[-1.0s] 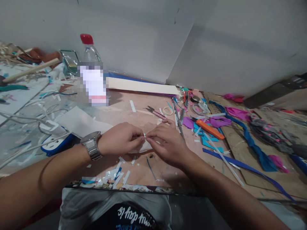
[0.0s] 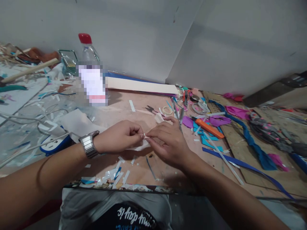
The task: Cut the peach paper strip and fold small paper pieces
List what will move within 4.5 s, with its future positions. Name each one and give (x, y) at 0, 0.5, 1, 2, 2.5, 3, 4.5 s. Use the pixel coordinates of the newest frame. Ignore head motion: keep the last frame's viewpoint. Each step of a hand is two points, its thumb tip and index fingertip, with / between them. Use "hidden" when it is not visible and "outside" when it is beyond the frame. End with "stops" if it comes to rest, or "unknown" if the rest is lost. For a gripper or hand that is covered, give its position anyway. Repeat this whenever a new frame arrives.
peach paper strip: (142, 144) (143, 143) (146, 142) (144, 139) (141, 134) (145, 143) (148, 145)
left hand: (146, 138)/(139, 144) (146, 137)/(139, 143) (147, 137)/(141, 142) (137, 133)/(137, 133) (130, 123)/(132, 125) (143, 137)/(136, 142) (147, 141)/(144, 143)
right hand: (148, 137)/(147, 138) (148, 137)/(145, 139) (150, 136)/(148, 138) (153, 134)/(152, 135) (154, 131)/(153, 133) (148, 137)/(147, 138) (149, 139)/(149, 141)

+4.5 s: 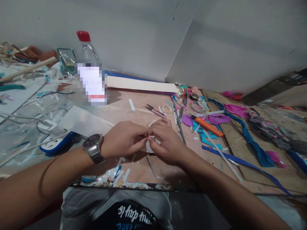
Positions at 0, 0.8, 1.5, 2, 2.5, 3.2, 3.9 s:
peach paper strip: (148, 144) (146, 141) (143, 140) (145, 142) (144, 142) (145, 144) (143, 142)
left hand: (147, 139)/(144, 142) (141, 135)/(141, 137) (134, 131)/(135, 133) (142, 138)/(138, 143) (138, 137)/(138, 141) (143, 139)/(138, 143) (140, 139)/(140, 145)

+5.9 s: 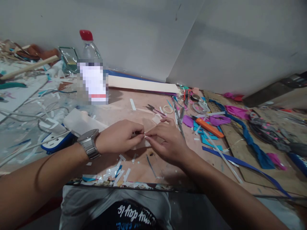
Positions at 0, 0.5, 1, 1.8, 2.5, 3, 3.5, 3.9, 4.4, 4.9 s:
left hand: (143, 136)/(138, 141) (145, 136)/(138, 141) (147, 137)/(141, 140) (150, 137)/(144, 140) (144, 138)/(142, 141) (144, 138)/(140, 141) (142, 138)/(137, 142) (142, 139)/(137, 143) (136, 134)/(134, 137) (140, 139)/(134, 144)

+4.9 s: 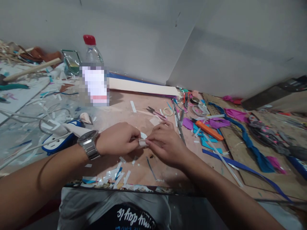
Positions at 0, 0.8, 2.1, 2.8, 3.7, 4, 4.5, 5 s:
left hand: (140, 142)/(134, 146) (142, 144)/(140, 150) (134, 137)/(131, 139) (134, 141)/(135, 145) (144, 135)/(138, 143) (145, 136)/(137, 143) (145, 137)/(138, 142) (149, 138)/(146, 141)
right hand: (147, 141)/(147, 145) (149, 139)/(145, 141) (150, 137)/(146, 137) (149, 140)/(143, 142) (146, 138)/(145, 139) (147, 137)/(146, 139) (146, 137)/(146, 138) (150, 136)/(149, 143)

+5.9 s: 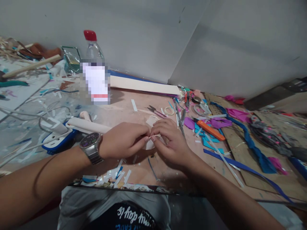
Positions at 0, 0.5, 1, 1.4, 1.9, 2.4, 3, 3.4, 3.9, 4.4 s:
left hand: (149, 139)/(145, 142) (148, 136)/(142, 142) (149, 138)/(142, 143) (151, 141)/(145, 143) (151, 139)/(146, 141) (149, 141)/(145, 142) (148, 143)/(145, 145) (143, 142)/(140, 144) (145, 142)/(139, 145) (148, 143)/(140, 149)
right hand: (153, 136)/(151, 139) (153, 138)/(151, 139) (153, 138)/(151, 139) (154, 140)/(151, 141) (154, 139)/(153, 140) (153, 139)/(152, 140) (151, 142)/(150, 143) (152, 142)/(149, 140) (149, 145)/(150, 145) (148, 144)/(150, 146)

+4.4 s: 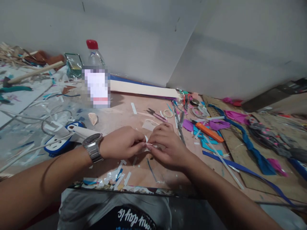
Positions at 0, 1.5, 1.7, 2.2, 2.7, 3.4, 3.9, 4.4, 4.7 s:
peach paper strip: (146, 144) (146, 139) (146, 137) (143, 133) (145, 141) (144, 143) (144, 144) (144, 143) (146, 145)
left hand: (147, 145)/(139, 151) (141, 141)/(137, 144) (141, 137)/(135, 140) (132, 127)/(130, 132) (141, 141)/(136, 145) (142, 144)/(141, 151) (147, 143)/(141, 153) (147, 142)/(141, 149) (147, 141)/(143, 146)
right hand: (147, 146)/(149, 148) (149, 142)/(149, 144) (152, 138)/(152, 140) (156, 133)/(157, 135) (148, 140)/(149, 141) (148, 143)/(146, 144) (148, 143)/(145, 145) (146, 141)/(146, 141) (148, 141)/(147, 143)

